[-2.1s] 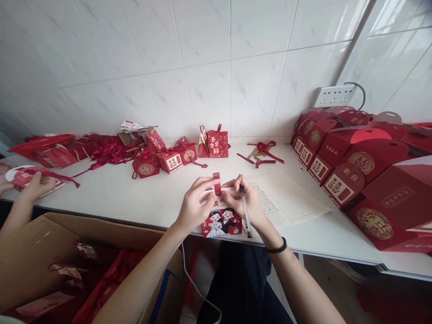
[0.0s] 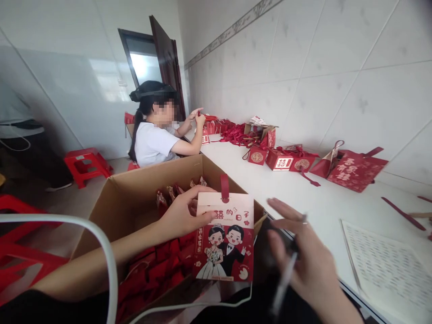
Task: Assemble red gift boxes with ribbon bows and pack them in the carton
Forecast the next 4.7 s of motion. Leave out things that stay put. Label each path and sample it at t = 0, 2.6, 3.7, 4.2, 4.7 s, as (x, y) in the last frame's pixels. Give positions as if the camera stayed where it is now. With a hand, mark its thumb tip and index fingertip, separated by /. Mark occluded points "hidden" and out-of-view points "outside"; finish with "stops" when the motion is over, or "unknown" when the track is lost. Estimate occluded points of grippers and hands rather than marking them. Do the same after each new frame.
bride-and-groom gift box: (225, 238) (137, 206) hidden hidden hidden
clear pen with black cap: (287, 270) hidden outside outside outside
left hand: (215, 214)/(214, 198) (138, 199)/(133, 196) unknown

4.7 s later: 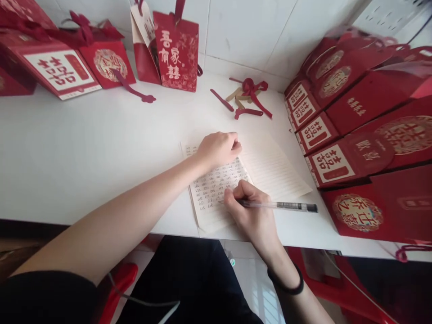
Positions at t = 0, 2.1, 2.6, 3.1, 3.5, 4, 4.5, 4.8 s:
clear pen with black cap: (277, 205) hidden hidden (286, 212) (234, 258) outside hidden hidden
red gift box with white label and bow: (54, 67) (54, 67) (164, 61) (137, 84) (58, 209) outside outside outside
left hand: (237, 146)/(234, 150) (87, 53)/(77, 23) (176, 71)/(145, 38) (120, 113)/(98, 34) unknown

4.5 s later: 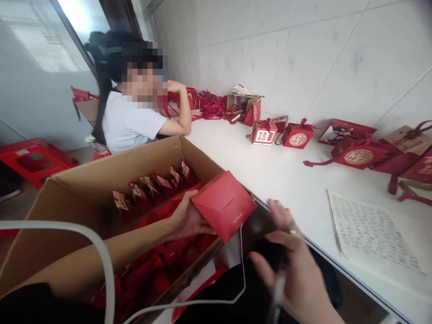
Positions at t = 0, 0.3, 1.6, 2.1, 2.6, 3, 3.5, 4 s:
clear pen with black cap: (280, 283) (213, 267) hidden (373, 294) outside outside outside outside
red gift box with white label and bow: (224, 205) (229, 205) (189, 197) (204, 195) hidden hidden hidden hidden
left hand: (200, 190)/(219, 201) (205, 192)/(224, 203) (178, 197)/(178, 192) (208, 202)/(201, 187) (269, 165)/(268, 157) (378, 201)/(367, 205) (368, 201)/(358, 205) (368, 201)/(358, 206)
right hand: (256, 246)/(267, 240) (189, 302)/(207, 295) unknown

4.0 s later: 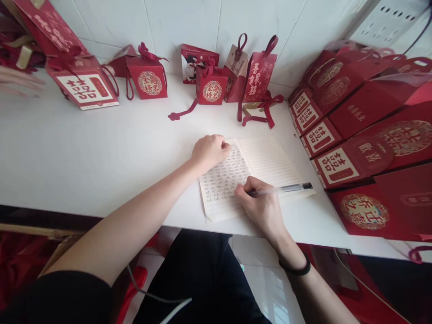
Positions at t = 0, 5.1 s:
red gift box with white label and bow: (84, 85) outside

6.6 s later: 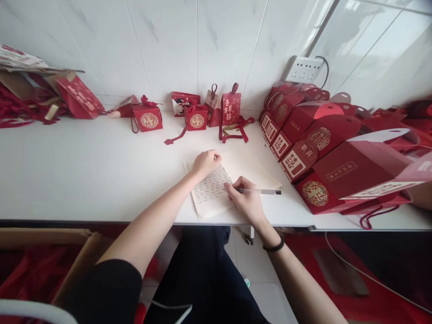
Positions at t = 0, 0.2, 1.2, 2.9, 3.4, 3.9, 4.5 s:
clear pen with black cap: (258, 192) (255, 190) (257, 189) (277, 198) (247, 222) (229, 214) (220, 200)
red gift box with gold emblem and bow: (196, 118) (196, 118) (196, 118) (199, 123) (176, 218) (177, 224) (178, 220)
left hand: (219, 156)/(220, 159) (220, 158)/(219, 162) (221, 160)/(220, 163) (190, 138)/(196, 96) (138, 205)/(177, 167) (179, 204)/(177, 204) (179, 199)/(178, 201)
right hand: (226, 182)/(234, 193) (225, 184)/(234, 196) (229, 186)/(237, 197) (260, 176)/(246, 189) (222, 192)/(222, 194) (196, 193)/(205, 182) (190, 187)/(200, 185)

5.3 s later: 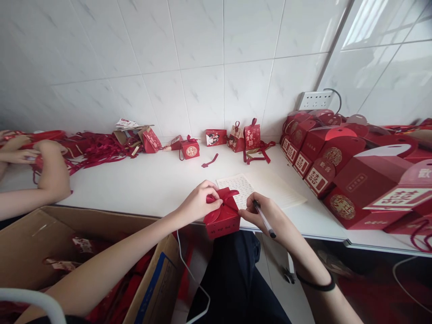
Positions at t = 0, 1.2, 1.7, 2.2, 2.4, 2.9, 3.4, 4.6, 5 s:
clear pen with black cap: (264, 219) (213, 268) (250, 200) (252, 193) (251, 194) (252, 204) (255, 206) (258, 214) (257, 214)
left hand: (221, 201)/(217, 204) (221, 202)/(220, 203) (223, 203)/(220, 203) (222, 203)/(220, 203) (222, 203)/(220, 203) (222, 203)/(221, 203) (209, 199)/(202, 207) (205, 206)/(211, 203) (212, 197)/(206, 205)
right hand: (241, 210)/(251, 211) (202, 236)/(205, 242) (230, 193)/(237, 189) (229, 191)/(236, 183) (227, 190)/(237, 184) (230, 193)/(236, 190) (234, 191)/(239, 193) (238, 198)/(245, 198) (237, 199)/(245, 198)

